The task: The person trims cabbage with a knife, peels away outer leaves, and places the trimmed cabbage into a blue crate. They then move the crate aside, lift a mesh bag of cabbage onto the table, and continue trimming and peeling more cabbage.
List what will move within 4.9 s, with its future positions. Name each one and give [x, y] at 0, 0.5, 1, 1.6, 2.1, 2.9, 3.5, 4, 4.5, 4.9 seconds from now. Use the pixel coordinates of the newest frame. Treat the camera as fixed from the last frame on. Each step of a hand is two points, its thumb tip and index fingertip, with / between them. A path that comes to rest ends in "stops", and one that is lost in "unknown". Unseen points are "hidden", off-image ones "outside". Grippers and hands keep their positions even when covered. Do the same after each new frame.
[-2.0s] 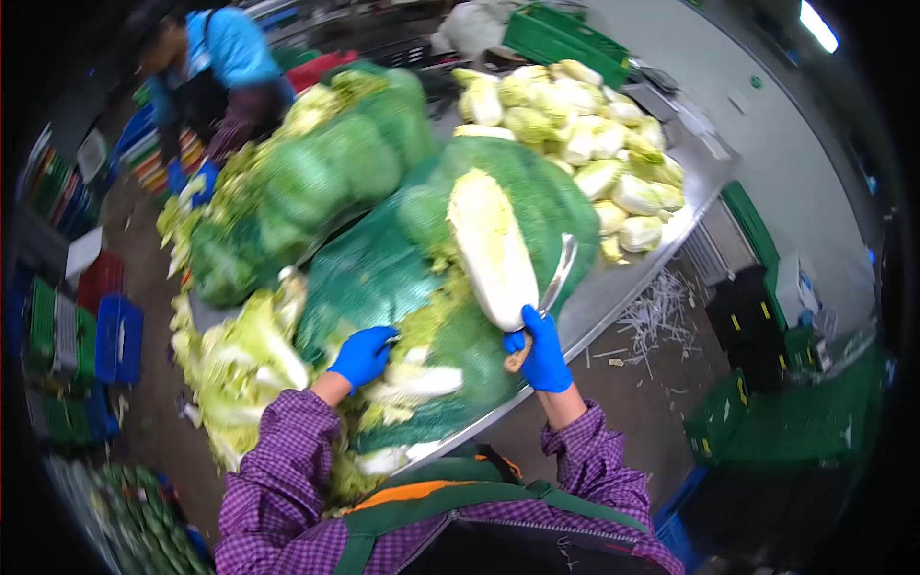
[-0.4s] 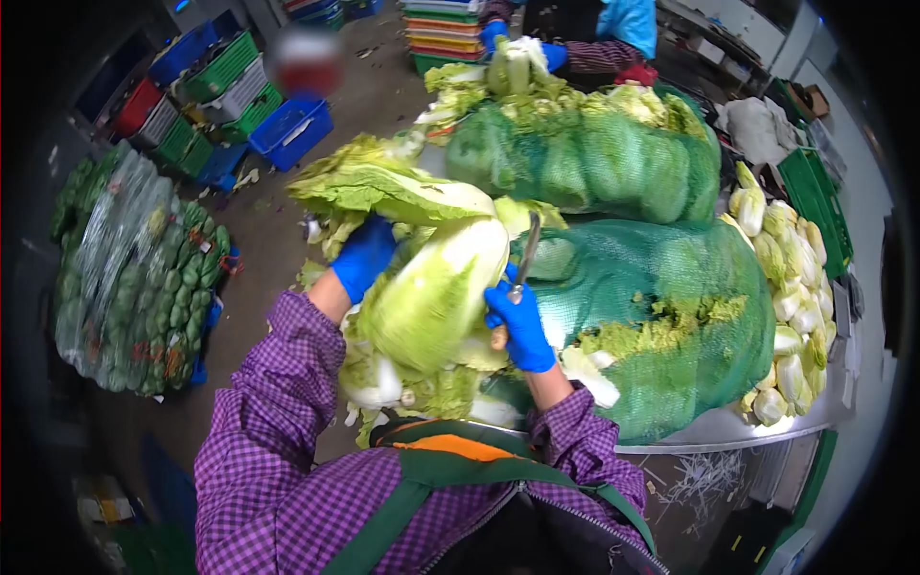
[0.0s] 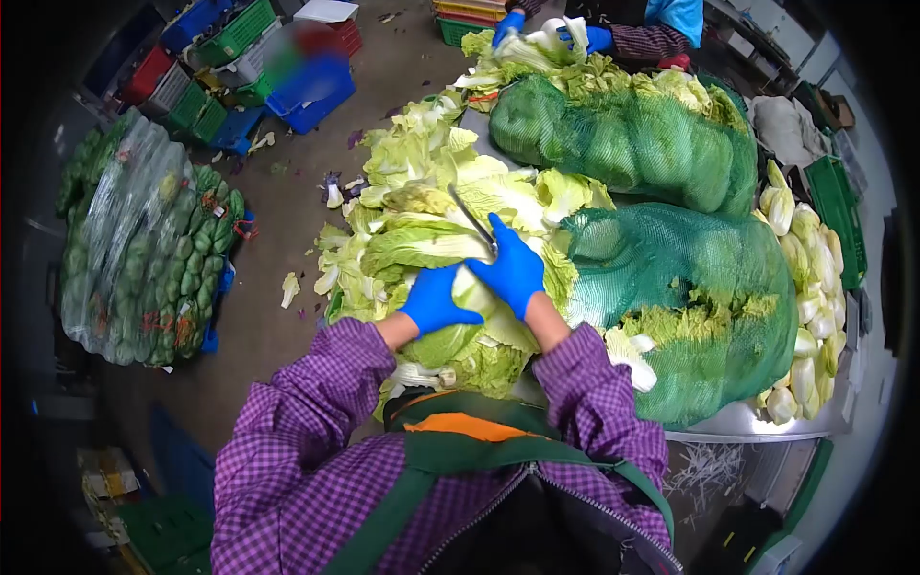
curved knife with wooden handle: [477, 227] [522, 272] [546, 319] [496, 292] [522, 272] [483, 298] [515, 302] [504, 262] [519, 310] [515, 285]
napa cabbage head: [446, 280] [469, 280] [450, 283] [461, 292] [449, 288] [449, 288] [447, 294] [454, 249] [487, 272] [464, 249]
left hand: [480, 317]/[464, 253] [464, 312]/[472, 258] [452, 315]/[450, 252] [461, 326]/[463, 269] [443, 325]/[450, 265] [445, 315]/[454, 265] [420, 310]/[451, 293] [448, 301]/[423, 257] [427, 263]/[416, 237] [474, 284]/[445, 234]
right hand: [475, 259]/[497, 223] [501, 239]/[509, 250] [533, 324]/[535, 307] [503, 313]/[504, 308] [500, 301]/[510, 276] [486, 319]/[488, 316] [515, 281]/[492, 293] [478, 278]/[485, 281] [532, 263]/[513, 262] [491, 271]/[509, 254]

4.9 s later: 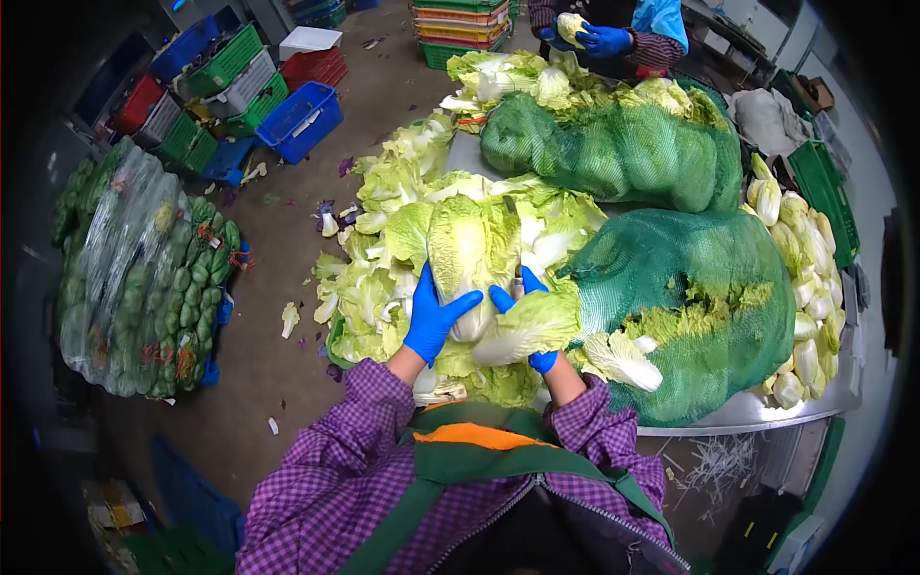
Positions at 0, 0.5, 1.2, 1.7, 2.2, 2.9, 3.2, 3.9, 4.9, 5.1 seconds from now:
curved knife with wooden handle: [519, 298] [511, 259] [578, 252] [554, 254] [530, 246] [581, 253] [496, 252] [548, 271] [633, 221] [619, 240]
napa cabbage head: [467, 266] [449, 269] [429, 292] [471, 299] [469, 318] [411, 257] [428, 254] [476, 295] [476, 280] [455, 257]
left hand: [480, 299]/[447, 253] [426, 293]/[442, 262] [410, 297]/[453, 283] [466, 363]/[456, 295] [456, 370]/[464, 304] [425, 298]/[417, 264] [457, 303]/[436, 264] [427, 308]/[477, 292] [480, 331]/[451, 274] [462, 287]/[448, 257]
right hand: [495, 286]/[510, 268] [494, 286]/[503, 270] [555, 271]/[563, 269] [520, 280]/[526, 273] [516, 270]/[512, 255] [545, 272]/[558, 248] [459, 286]/[480, 253] [516, 300]/[522, 271] [603, 217]/[598, 205] [504, 295]/[521, 266]

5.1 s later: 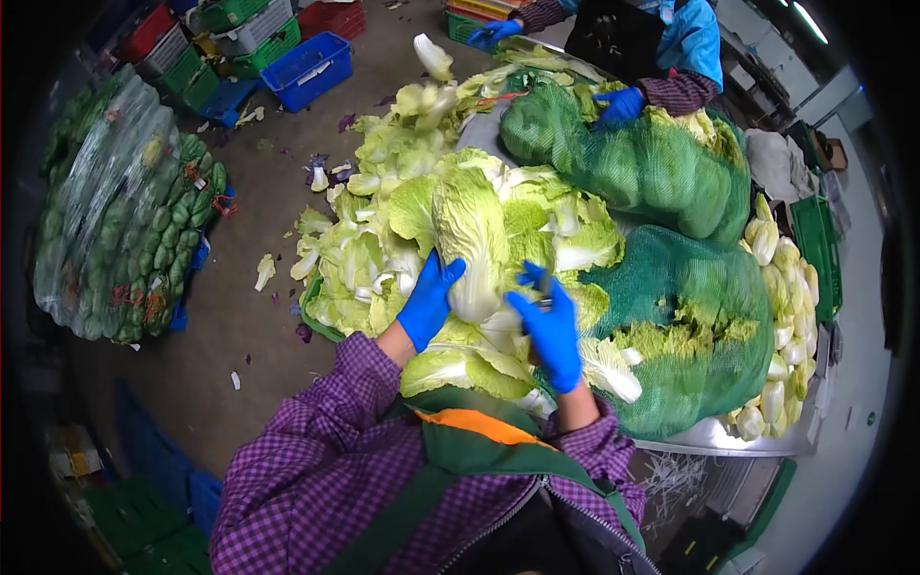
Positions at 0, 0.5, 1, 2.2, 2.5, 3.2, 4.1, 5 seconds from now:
curved knife with wooden handle: [641, 257] [600, 284] [517, 297] [635, 364] [766, 372] hidden hidden hidden
napa cabbage head: [471, 241] [458, 239] [466, 233] [640, 292] [793, 318] hidden hidden hidden
bunch of loose cabbage leaves: [515, 266] [515, 266] [515, 266] [515, 266] [515, 266] [472, 268] [369, 251] [364, 252]
left hand: [472, 274]/[458, 238] [478, 270]/[473, 240] [489, 287]/[474, 242] [598, 337]/[602, 292] [568, 368]/[573, 338] [453, 334]/[391, 278] [328, 256]/[339, 241] [355, 300]/[358, 280]
right hand: [518, 290]/[536, 262] [560, 282]/[559, 286] [492, 290]/[511, 263] [643, 356]/[631, 342] [761, 357]/[757, 343] [549, 267]/[540, 259] [396, 233]/[397, 222] [385, 297]/[388, 299]

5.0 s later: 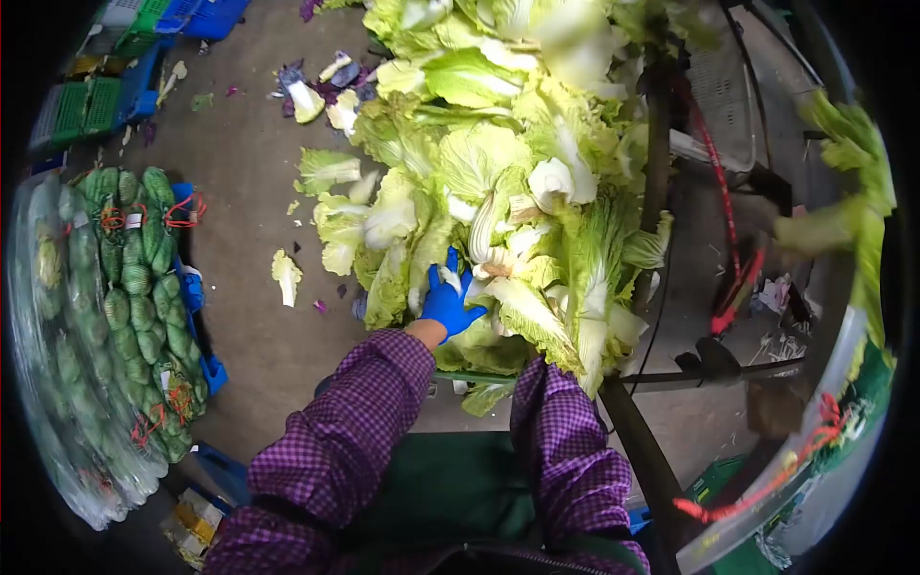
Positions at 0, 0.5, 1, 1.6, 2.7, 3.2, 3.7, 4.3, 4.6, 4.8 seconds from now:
curved knife with wooden handle: hidden [496, 336] hidden hidden [401, 344] [208, 123] [146, 8] hidden hidden hidden
green crate of cabbage leaves: [489, 295] [489, 295] [489, 295] [472, 297] [479, 176] stops
white cabbage stump: [553, 184] [514, 396] [582, 230] hidden hidden hidden hidden hidden hidden hidden
left hand: [481, 310]/[469, 266] [464, 261]/[457, 220] [388, 271]/[375, 241] [415, 368]/[407, 343] [252, 389]/[259, 365] [168, 362]/[173, 350] [122, 255]/[129, 246] outside/[157, 0] unknown
right hand: [535, 282]/[529, 273] [524, 361]/[506, 343] [543, 252]/[554, 240] [562, 302]/[577, 283] [388, 394]/[415, 345] [156, 242]/[158, 197] [120, 51]/[140, 30] unknown

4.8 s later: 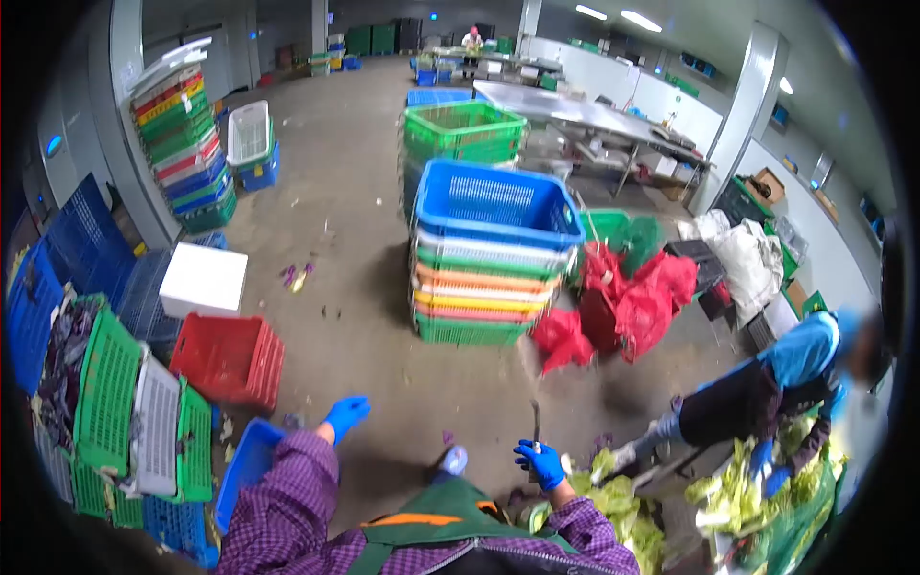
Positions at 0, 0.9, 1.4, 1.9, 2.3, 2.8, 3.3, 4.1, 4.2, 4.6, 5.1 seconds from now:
curved knife with wooden handle: [536, 430] [590, 227] [587, 244] [611, 222] [605, 247] [479, 438] outside hidden hidden hidden hidden
empty blue plastic crate: [497, 206] [495, 216] [495, 221] [523, 206] [525, 227] [501, 284] [561, 432] outside outside outside hidden
left hand: [367, 399]/[367, 390] [408, 197]/[416, 211] [407, 200]/[417, 211] [401, 180]/[409, 192] [420, 155]/[427, 171] [490, 145]/[497, 163] [598, 299]/[594, 318] [661, 465]/[672, 457] [661, 467]/[674, 457] [671, 525]/[689, 506] unknown
right hand: [522, 447]/[519, 442] [583, 229]/[579, 233] [578, 236]/[571, 240] [606, 212]/[597, 212] [605, 247]/[594, 244] [512, 430]/[516, 419] outside unknown

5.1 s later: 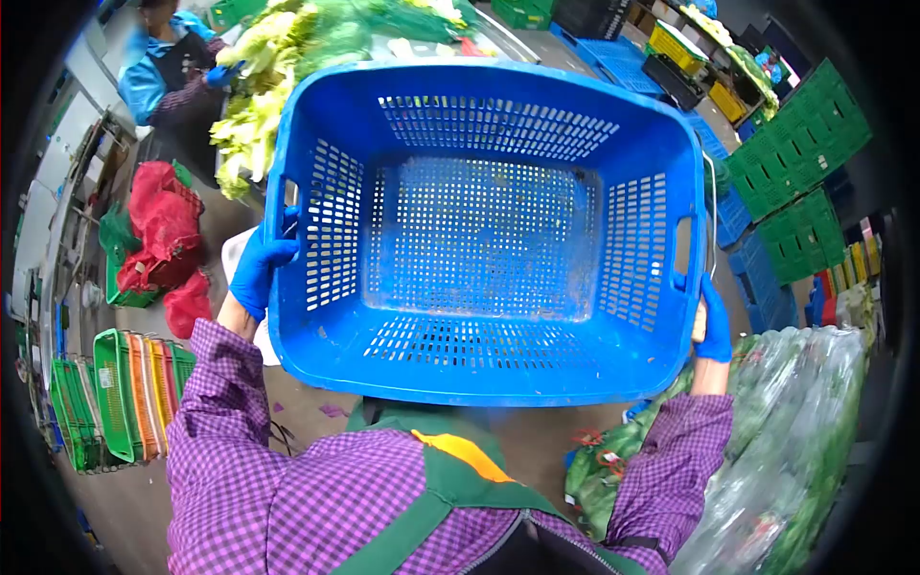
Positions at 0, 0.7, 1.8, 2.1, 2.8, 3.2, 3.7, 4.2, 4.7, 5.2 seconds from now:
curved knife with wooden handle: [700, 313] [752, 284] [584, 138] [583, 145] [659, 142] [628, 87] [548, 8] outside outside outside
empty blue plastic crate: [483, 234] [658, 240] [504, 152] [506, 154] [510, 149] [510, 149] [510, 149] [510, 149] hidden hidden
green mesh bag of cabbages: [402, 20] [402, 20] [402, 20] [402, 20] [402, 20] [402, 20] [402, 20] [402, 20] [387, 32] [399, 11]
left hand: [293, 241]/[302, 204] [563, 236]/[555, 211] [443, 198]/[412, 195] [440, 200]/[403, 195] [621, 172]/[604, 173] [608, 94]/[598, 92] [527, 10]/[519, 9] outside outside/[325, 8] outside
right hand: [705, 280]/[679, 281] [748, 277]/[738, 280] [579, 147]/[576, 154] [576, 150]/[575, 158] [666, 152]/[662, 152] [635, 96]/[633, 98] [548, 12]/[546, 15] outside outside outside

